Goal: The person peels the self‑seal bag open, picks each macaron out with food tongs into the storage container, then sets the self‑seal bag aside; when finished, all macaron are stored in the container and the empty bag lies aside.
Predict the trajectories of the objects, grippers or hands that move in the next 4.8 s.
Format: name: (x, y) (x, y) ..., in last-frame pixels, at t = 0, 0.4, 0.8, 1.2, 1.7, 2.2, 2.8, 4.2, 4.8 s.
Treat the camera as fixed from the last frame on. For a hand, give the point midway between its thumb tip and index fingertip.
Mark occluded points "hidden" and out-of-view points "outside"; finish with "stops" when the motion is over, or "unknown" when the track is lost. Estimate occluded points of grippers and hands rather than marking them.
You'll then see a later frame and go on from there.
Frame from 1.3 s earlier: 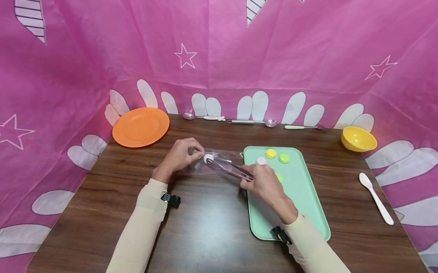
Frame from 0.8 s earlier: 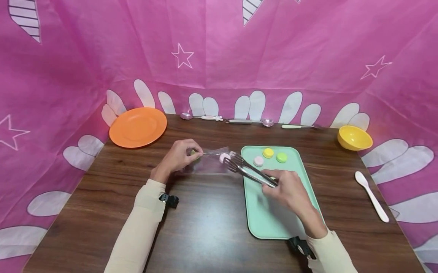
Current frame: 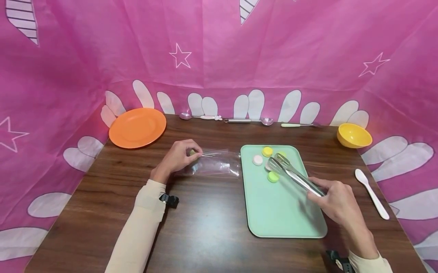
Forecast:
metal food tongs: (296, 176) (279, 176) (254, 173) (229, 166) (217, 158) (216, 157) (233, 164) (313, 182) (329, 169)
green macaron: (192, 152) (192, 152) (192, 152) (192, 152) (192, 152) (191, 150) (208, 156) (283, 167) (283, 167)
right hand: (316, 189) (297, 187) (271, 181) (246, 171) (229, 165) (229, 165) (250, 172) (334, 195) (345, 180)

